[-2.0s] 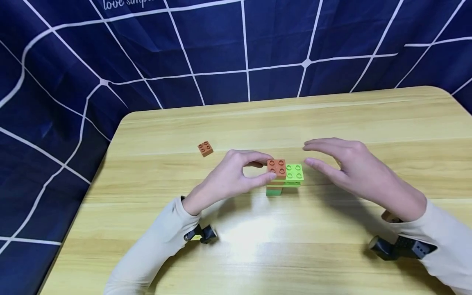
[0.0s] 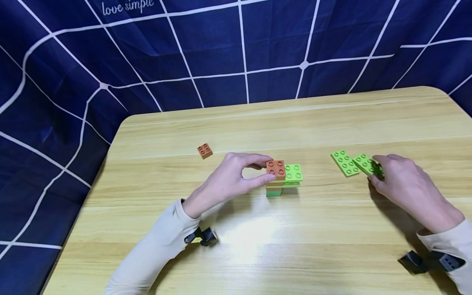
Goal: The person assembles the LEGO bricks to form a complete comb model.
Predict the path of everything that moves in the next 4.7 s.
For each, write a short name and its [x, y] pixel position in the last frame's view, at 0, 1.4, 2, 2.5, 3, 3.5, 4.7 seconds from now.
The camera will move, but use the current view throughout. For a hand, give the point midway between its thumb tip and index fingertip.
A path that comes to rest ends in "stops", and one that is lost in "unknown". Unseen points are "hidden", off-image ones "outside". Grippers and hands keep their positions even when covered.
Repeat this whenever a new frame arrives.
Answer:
lime green 2x4 plate: [368, 166] [352, 157] [334, 153] [323, 152] [316, 152] [307, 154] [283, 167]
right hand: [383, 168] [368, 159] [352, 156] [340, 155] [333, 155] [322, 156] [297, 167]

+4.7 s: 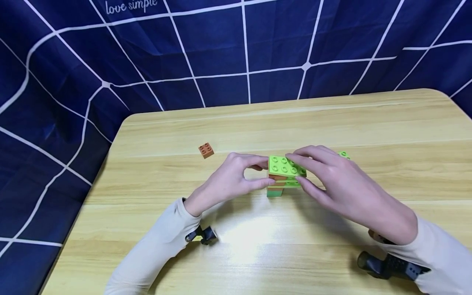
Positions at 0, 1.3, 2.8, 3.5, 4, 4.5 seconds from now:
left hand: [283, 174] [281, 171] [283, 165] stops
right hand: [299, 168] [297, 169] [286, 167] stops

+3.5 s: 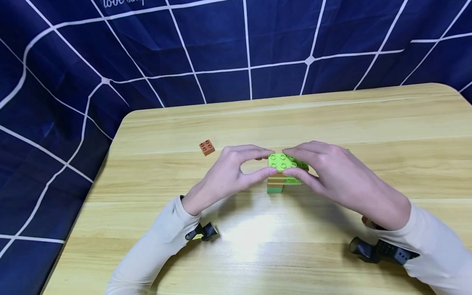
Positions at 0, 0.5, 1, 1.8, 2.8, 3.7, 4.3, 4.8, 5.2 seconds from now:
left hand: [282, 164] [282, 163] [282, 163] [283, 164] [284, 163] [254, 148] [218, 151] [213, 149] [213, 149]

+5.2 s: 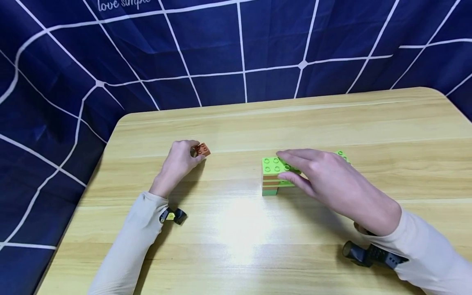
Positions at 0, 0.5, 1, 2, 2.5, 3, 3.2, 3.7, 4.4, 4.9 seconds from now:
orange-brown 2x2 brick: [203, 150] [203, 151] [211, 143] [234, 146] [241, 149] [246, 150] [249, 151] [254, 154] [264, 160] [272, 160]
left hand: [208, 151] [208, 152] [216, 143] [238, 147] [245, 149] [249, 153] [251, 154] [256, 157] [267, 163] [274, 162]

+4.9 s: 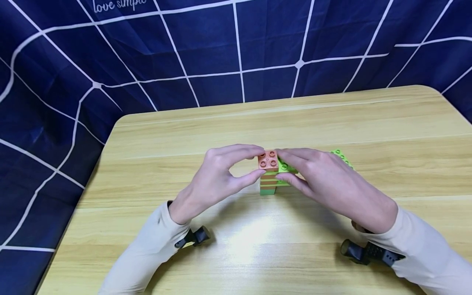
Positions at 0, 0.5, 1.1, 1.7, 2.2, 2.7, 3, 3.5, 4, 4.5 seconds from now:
right hand: [283, 166] [283, 158] [278, 161] [277, 160] [277, 158] [278, 158] [277, 157] [284, 157] [322, 150] [343, 153]

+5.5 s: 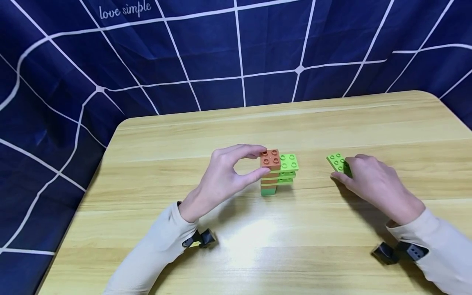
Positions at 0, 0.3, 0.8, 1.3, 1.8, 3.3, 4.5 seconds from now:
lime green 2x4 plate: [340, 165] [339, 165] [338, 166] [335, 162] [329, 158] [320, 144] [314, 146]
right hand: [351, 175] [353, 176] [353, 175] [352, 168] [345, 161] [336, 147] [328, 148]

